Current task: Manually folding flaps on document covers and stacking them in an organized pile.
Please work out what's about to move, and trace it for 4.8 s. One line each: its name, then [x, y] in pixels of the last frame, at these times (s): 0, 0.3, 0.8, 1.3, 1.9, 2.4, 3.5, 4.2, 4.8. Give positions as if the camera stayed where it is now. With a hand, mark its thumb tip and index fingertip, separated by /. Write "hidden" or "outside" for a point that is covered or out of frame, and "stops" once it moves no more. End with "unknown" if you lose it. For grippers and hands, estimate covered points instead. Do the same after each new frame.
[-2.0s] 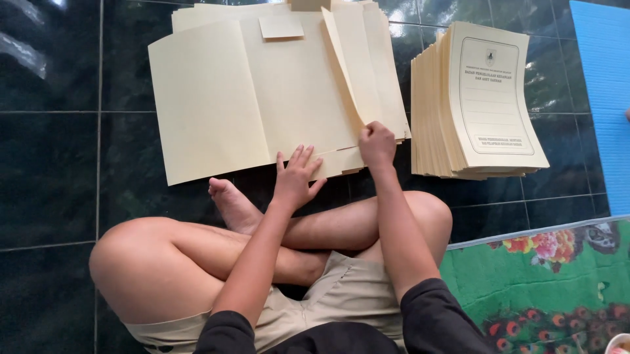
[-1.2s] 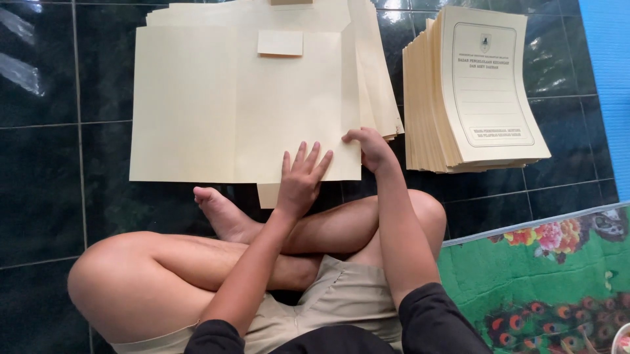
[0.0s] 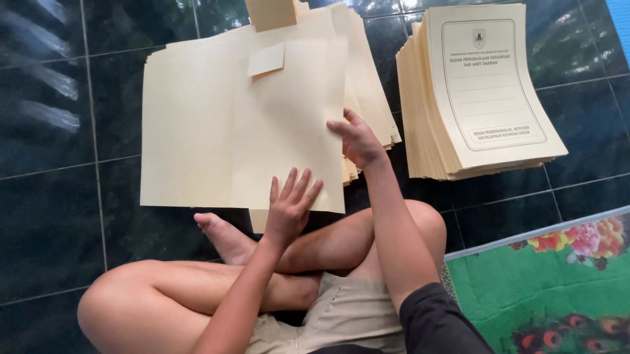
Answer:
cream document folder with flaps: [244, 126] [239, 122] [236, 132] [254, 143] [262, 136] [256, 136] [254, 139] [250, 132] [250, 138]
left hand: [308, 201]/[323, 182] [296, 195]/[311, 169] [297, 198]/[315, 172] [298, 222]/[324, 206] [317, 202]/[341, 175] [324, 183]/[315, 166] [307, 182]/[296, 159] [308, 176]/[298, 152] [305, 180]/[293, 157]
right hand: [331, 123]/[333, 109] [325, 152]/[327, 131] [324, 145]/[325, 129] [362, 108]/[357, 105] [348, 120]/[380, 102] [317, 158]/[324, 143] [271, 94]/[289, 77] [267, 84]/[276, 70] [313, 137]/[333, 115]

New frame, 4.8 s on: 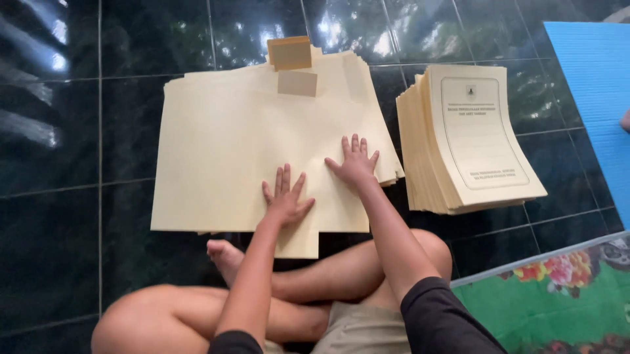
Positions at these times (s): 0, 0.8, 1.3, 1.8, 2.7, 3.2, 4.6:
cream document folder with flaps: [264, 155] [273, 139] [273, 135] [267, 136] [245, 132] stops
cream document folder with flaps: [479, 135] [479, 135] [479, 135] [479, 135] [476, 136] [415, 119] [313, 146]
left hand: [315, 199]/[303, 176] [288, 219]/[284, 198] [303, 205]/[307, 191] [309, 205]/[308, 189] [468, 194]/[452, 205] [377, 173]/[368, 163] [311, 222]/[279, 196]
right hand: [326, 158]/[344, 139] [370, 198]/[387, 181] [390, 161]/[393, 156] [383, 156]/[387, 152] [540, 194]/[526, 193] [471, 154]/[481, 155] [356, 176]/[372, 168]

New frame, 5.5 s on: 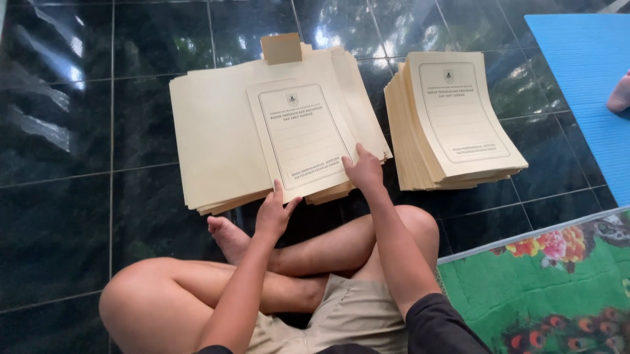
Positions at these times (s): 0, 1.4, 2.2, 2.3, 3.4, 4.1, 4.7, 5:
cream document folder with flaps: [303, 138] [282, 135] [260, 136] [260, 136] [253, 138] [257, 141] [269, 158] [273, 152]
left hand: [301, 196]/[275, 181] [254, 192]/[265, 191] [304, 203]/[303, 202] [305, 204]/[302, 202] [329, 197]/[324, 181] [319, 201]/[331, 194] [324, 244]/[325, 233] [325, 221]/[333, 217]
right hand: [346, 158]/[360, 148] [334, 170]/[356, 152] [333, 182]/[350, 173] [329, 186]/[350, 172] [348, 180]/[338, 164] [346, 158]/[337, 152] [377, 126]/[364, 124] [367, 124]/[357, 124]

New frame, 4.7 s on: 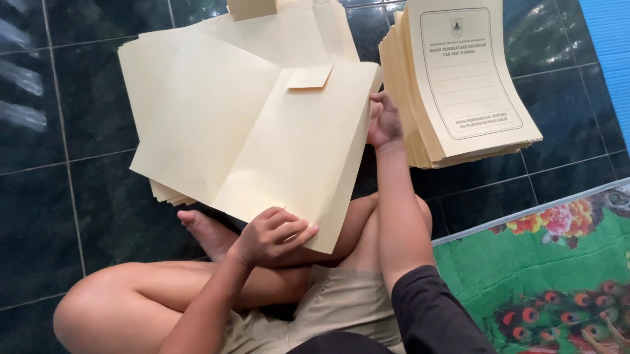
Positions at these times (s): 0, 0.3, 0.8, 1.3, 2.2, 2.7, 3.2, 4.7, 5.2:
cream document folder with flaps: [251, 138] [254, 130] [230, 113] [231, 110] [232, 113] [232, 118] [227, 116] [233, 107] [224, 109]
left hand: [311, 242]/[313, 229] [313, 214]/[322, 210] [304, 195]/[287, 143] [307, 194]/[298, 152] [313, 192]/[308, 168] [301, 179]/[302, 168] [291, 172]/[274, 150] stops
right hand: [375, 96]/[360, 94] [363, 94]/[351, 94] [333, 129]/[342, 115] [340, 117]/[344, 106] [347, 135]/[365, 111] [328, 145]/[340, 128] [290, 138]/[301, 121] [267, 44]/[276, 17] [269, 42]/[275, 30]

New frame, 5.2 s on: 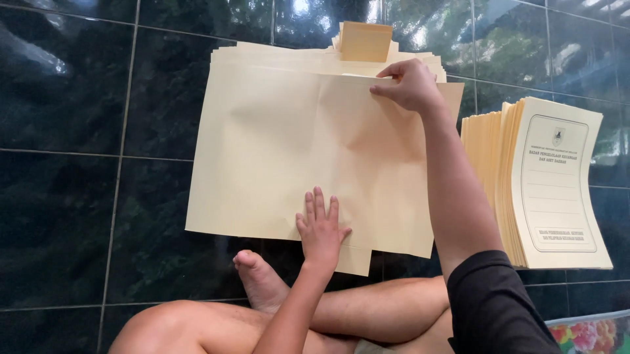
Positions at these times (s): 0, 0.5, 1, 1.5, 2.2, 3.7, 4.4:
cream document folder with flaps: [315, 157] [314, 152] [308, 131] [314, 129] [307, 127] [269, 116] [269, 116]
cream document folder with flaps: [558, 183] [558, 183] [558, 183] [558, 183] [558, 183] [536, 194] [496, 211]
left hand: [348, 229]/[332, 196] [360, 232]/[334, 200] [355, 245]/[327, 197] [343, 254]/[344, 216] [318, 238]/[319, 207] [436, 268]/[434, 256] [385, 221]/[393, 215]
right hand: [374, 92]/[382, 80] [367, 161]/[382, 139] [395, 207]/[418, 189] [434, 201]/[437, 195] [402, 244]/[404, 242] [490, 251]/[497, 237] [432, 271]/[412, 264]

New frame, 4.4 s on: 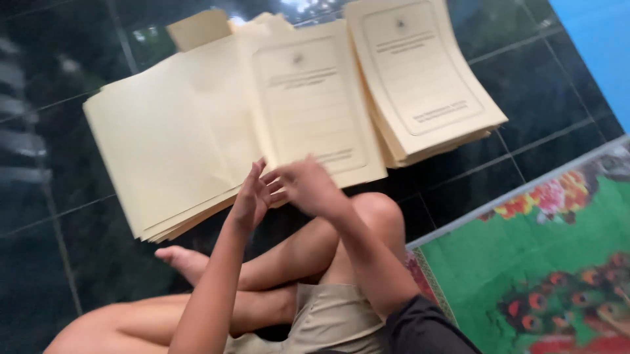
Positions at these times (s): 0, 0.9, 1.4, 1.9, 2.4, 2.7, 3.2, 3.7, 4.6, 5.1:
cream document folder with flaps: [313, 108] [228, 132] [243, 146] [225, 145] [223, 142] [224, 142] [222, 142] [224, 141] [244, 134] [215, 135]
left hand: [254, 164]/[272, 158] [221, 204]/[201, 182] [229, 208]/[187, 174] [243, 205]/[192, 176] [251, 209]/[225, 180] [250, 203]/[248, 194] [249, 206]/[247, 198] [251, 210]/[249, 202] [176, 196]/[171, 184] [223, 208]/[195, 182]
right hand: [285, 181]/[267, 183] [303, 136]/[293, 123] [298, 140]/[287, 137] [252, 192]/[263, 140] [253, 186]/[270, 140] [250, 188]/[267, 141] [254, 188]/[264, 142] [258, 182]/[269, 144] [306, 157]/[310, 140] [293, 156]/[312, 145]

